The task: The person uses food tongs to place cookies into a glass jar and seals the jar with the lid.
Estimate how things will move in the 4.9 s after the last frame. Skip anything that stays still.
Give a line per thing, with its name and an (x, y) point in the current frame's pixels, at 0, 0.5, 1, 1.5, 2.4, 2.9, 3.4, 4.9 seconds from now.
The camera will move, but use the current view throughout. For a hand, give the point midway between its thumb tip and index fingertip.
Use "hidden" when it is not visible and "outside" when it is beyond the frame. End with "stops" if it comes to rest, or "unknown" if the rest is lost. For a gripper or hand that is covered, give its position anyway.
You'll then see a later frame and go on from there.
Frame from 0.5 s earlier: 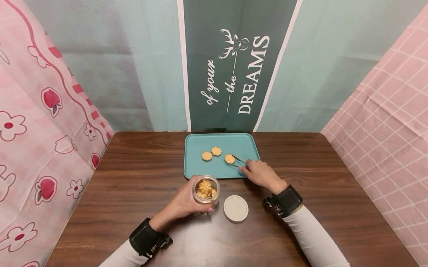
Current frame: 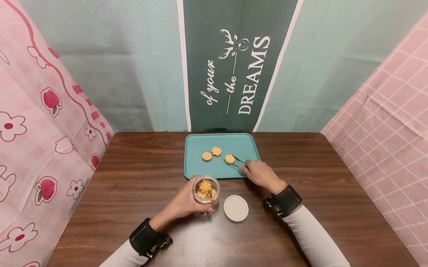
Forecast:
metal food tongs: (242, 164) (242, 164) (245, 160) (247, 156) (240, 162) (234, 173) (227, 178) (233, 163)
round ridged yellow cookie: (230, 159) (230, 158) (232, 153) (234, 148) (225, 154) (216, 166) (208, 174) (204, 187)
right hand: (248, 171) (248, 172) (252, 167) (254, 163) (248, 170) (243, 182) (236, 187) (240, 171)

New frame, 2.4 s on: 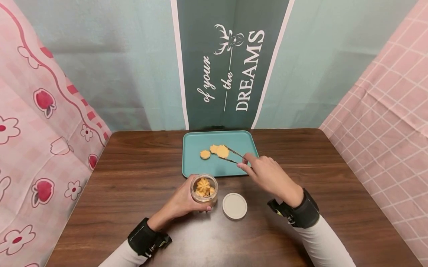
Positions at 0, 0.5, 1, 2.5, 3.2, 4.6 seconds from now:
metal food tongs: (238, 159) (231, 170) (224, 175) (231, 160) (234, 151) (231, 151)
round ridged yellow cookie: (223, 151) (214, 164) (206, 172) (203, 185) stops
right hand: (247, 167) (241, 179) (234, 184) (238, 168) (242, 158) (238, 156)

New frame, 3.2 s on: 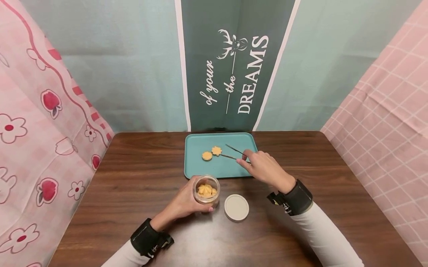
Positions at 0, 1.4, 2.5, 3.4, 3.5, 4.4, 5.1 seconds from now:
metal food tongs: (237, 156) (233, 155) stops
right hand: (245, 163) (240, 160) (236, 160) (236, 160) (236, 159) (239, 161) (239, 164)

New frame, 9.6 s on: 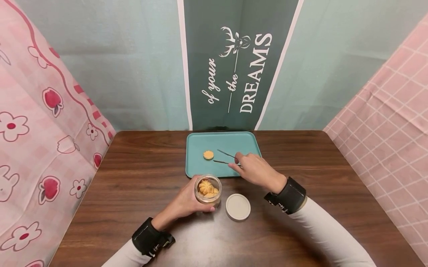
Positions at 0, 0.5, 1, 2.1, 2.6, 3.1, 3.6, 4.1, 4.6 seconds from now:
metal food tongs: (231, 159) (229, 159) (226, 160) (221, 159) (220, 159) (220, 160) (222, 159) (226, 157) (228, 158)
right hand: (237, 166) (235, 166) (233, 167) (227, 165) (225, 164) (225, 165) (227, 165) (231, 164) (234, 165)

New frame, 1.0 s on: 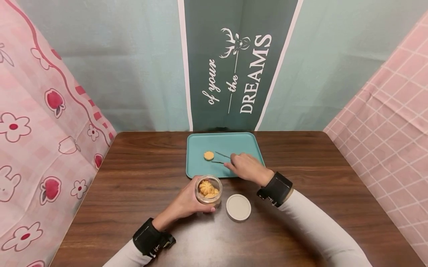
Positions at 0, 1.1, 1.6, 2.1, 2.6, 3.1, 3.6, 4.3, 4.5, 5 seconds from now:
round ridged yellow cookie: (209, 156) (209, 156) (209, 155) (209, 156) (211, 156) (214, 153) (216, 154) (218, 157) (219, 156) (219, 160)
right hand: (233, 167) (228, 165) (226, 164) (226, 165) (228, 165) (232, 164) (235, 165) (239, 168) (240, 169) (242, 171)

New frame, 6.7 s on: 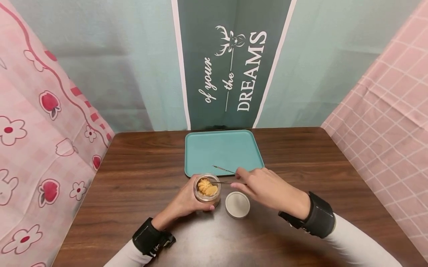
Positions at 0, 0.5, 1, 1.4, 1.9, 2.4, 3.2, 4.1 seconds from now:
metal food tongs: (230, 178) (239, 170) (247, 167) (253, 166) (259, 166) stops
right hand: (240, 187) (248, 181) (256, 177) (262, 176) (269, 175) (271, 175) (272, 175) (272, 172)

